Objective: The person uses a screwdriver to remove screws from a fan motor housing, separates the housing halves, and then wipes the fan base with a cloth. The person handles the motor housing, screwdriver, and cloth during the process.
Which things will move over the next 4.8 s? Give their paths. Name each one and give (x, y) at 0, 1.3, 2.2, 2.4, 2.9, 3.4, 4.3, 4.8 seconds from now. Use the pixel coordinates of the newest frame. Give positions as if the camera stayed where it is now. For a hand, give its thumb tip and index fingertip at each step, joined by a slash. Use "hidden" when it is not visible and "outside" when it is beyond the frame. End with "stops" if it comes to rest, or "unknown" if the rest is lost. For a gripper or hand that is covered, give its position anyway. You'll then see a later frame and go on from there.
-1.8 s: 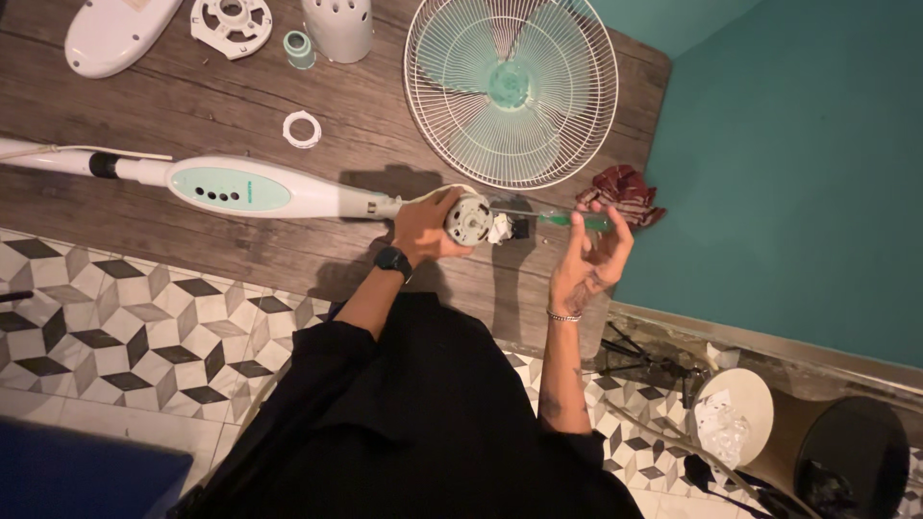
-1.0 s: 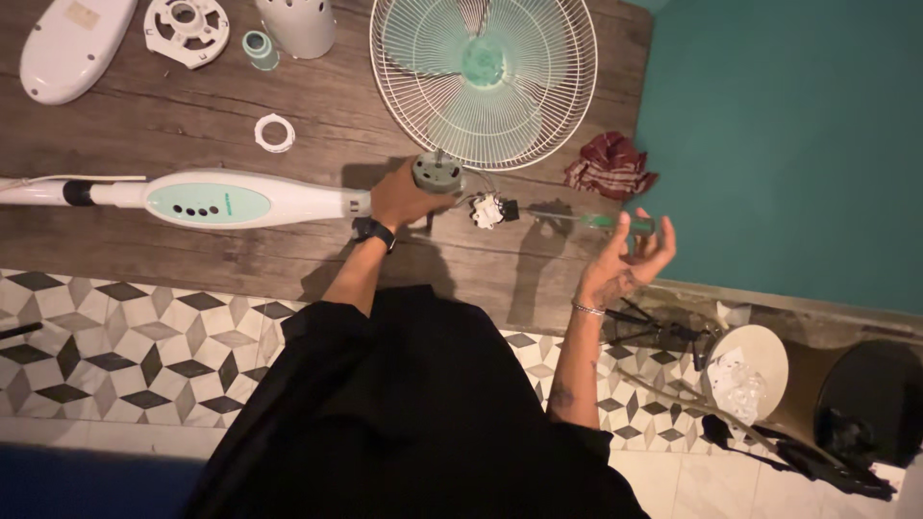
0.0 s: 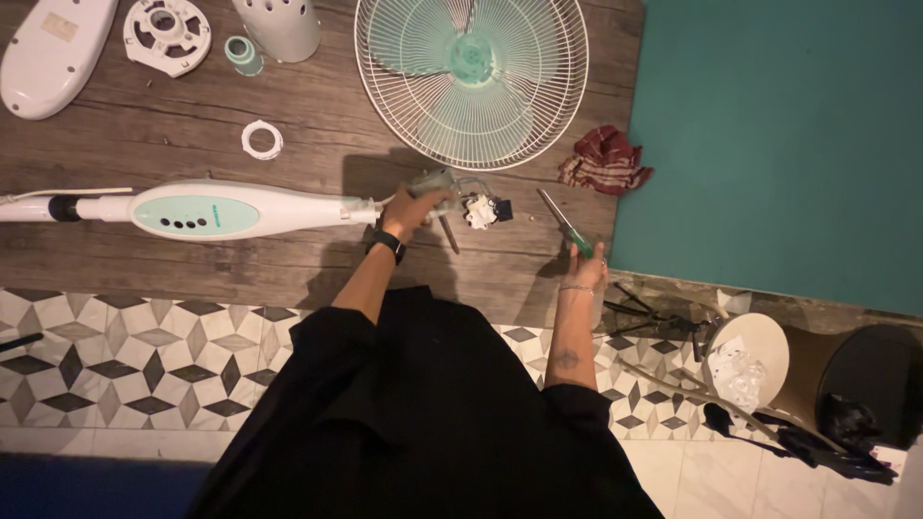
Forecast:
green-handled screwdriver: (571, 231) (548, 207) stops
red patterned cloth: (606, 160) (606, 160) (584, 151) (596, 142) (572, 214) (557, 233) (518, 227) (360, 227)
white fan stand with control housing: (202, 211) (202, 211) (202, 211) (202, 211) (199, 193) (188, 189) (208, 190) (181, 197)
left hand: (449, 192)/(412, 185) (426, 223)/(396, 199) (371, 220)/(365, 194) (358, 213)/(342, 188) (242, 157)/(211, 232) (230, 170)/(231, 176) (250, 192)/(247, 192) (159, 171)/(173, 182)
right hand: (608, 237)/(598, 242) (578, 219)/(600, 218) (580, 166)/(600, 137) (592, 161)/(603, 145) (571, 215)/(588, 207) (555, 234)/(574, 220) (520, 225)/(538, 210) (376, 221)/(388, 190)

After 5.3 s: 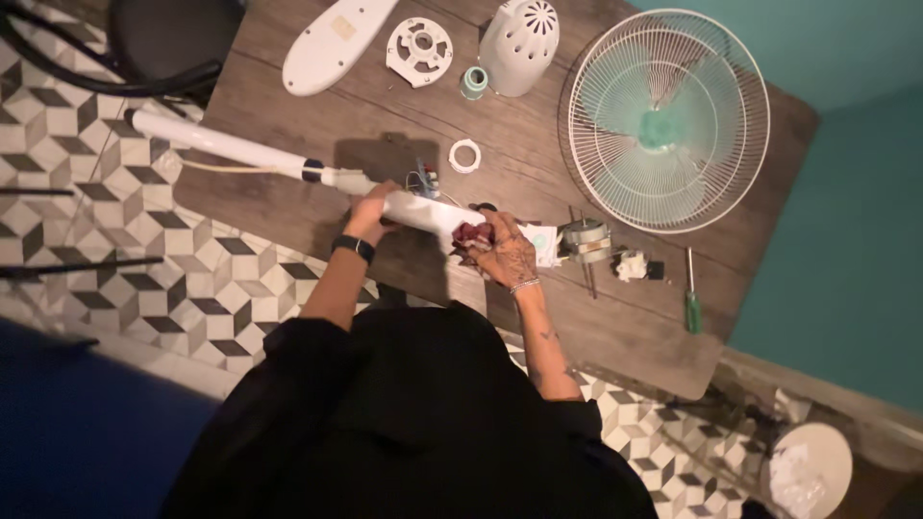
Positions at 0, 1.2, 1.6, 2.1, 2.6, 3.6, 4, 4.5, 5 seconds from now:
red patterned cloth: (472, 238) (498, 257) (502, 253) (452, 229) (466, 233) (477, 229) stops
white fan stand with control housing: (404, 209) (415, 206) (412, 208) (413, 211) (422, 213) (423, 213) (422, 211) (421, 210) (409, 204)
left hand: (391, 184)/(389, 186) (410, 217)/(419, 197) (405, 224)/(414, 209) (410, 239)/(409, 220) (437, 232)/(436, 202) (446, 222)/(448, 221) (445, 214)/(446, 216) (447, 214)/(446, 220) (385, 144)/(382, 148)
right hand: (470, 247)/(483, 210) (492, 254)/(514, 246) (498, 248)/(516, 247) (456, 247)/(455, 214) (472, 248)/(463, 222) (476, 244)/(479, 214) stops

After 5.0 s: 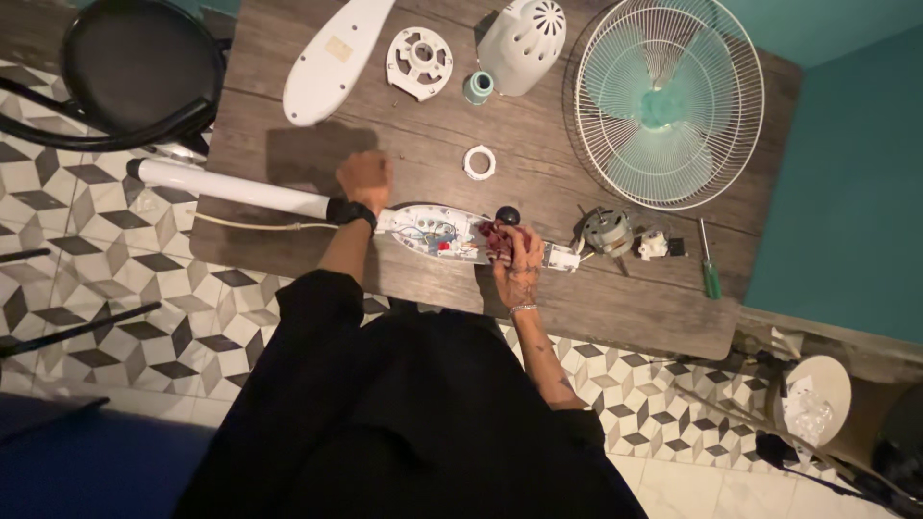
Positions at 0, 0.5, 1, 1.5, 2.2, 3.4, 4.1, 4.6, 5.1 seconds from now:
red patterned cloth: (499, 239) (499, 239) (502, 234) (497, 237) (470, 237) (576, 251) (603, 268) (567, 245) (544, 224)
white fan stand with control housing: (440, 234) (438, 233) (437, 227) (439, 230) (436, 229) (434, 227) (427, 217) (424, 211) (430, 205)
left hand: (388, 162)/(385, 165) (399, 173)/(396, 169) (440, 258)/(445, 239) (434, 243)/(435, 226) (434, 261)/(438, 220) (491, 253)/(494, 239) (490, 247)/(494, 244) (494, 217)/(492, 213) (473, 234)/(487, 196)
right hand: (502, 256)/(504, 226) (501, 256)/(502, 224) (500, 252)/(510, 220) (492, 256)/(510, 227) (473, 259)/(468, 230) (580, 257)/(596, 246) (613, 272)/(629, 271) (566, 255)/(589, 245) (534, 238)/(563, 216)

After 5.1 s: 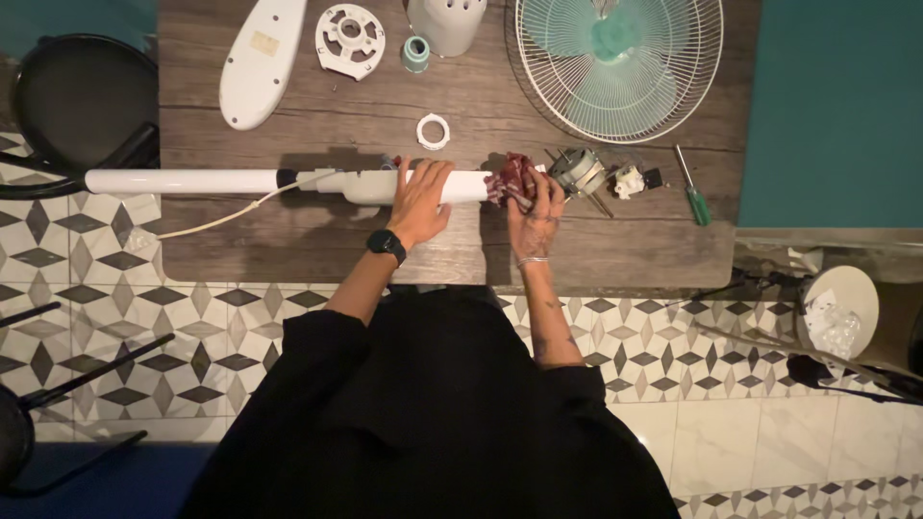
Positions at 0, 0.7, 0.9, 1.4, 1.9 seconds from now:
red patterned cloth: (513, 180) (483, 177) (421, 175) (439, 203) (439, 208)
white fan stand with control housing: (397, 186) (381, 186) (383, 186) (393, 216) (390, 226)
left hand: (446, 206)/(451, 164) (410, 209)/(401, 155) (403, 214)/(398, 163) (412, 244)/(421, 236) (398, 245)/(410, 205)
right hand: (508, 197)/(530, 167) (463, 196)/(486, 165) (412, 202)/(422, 172) (430, 227)/(429, 207) (442, 232)/(442, 212)

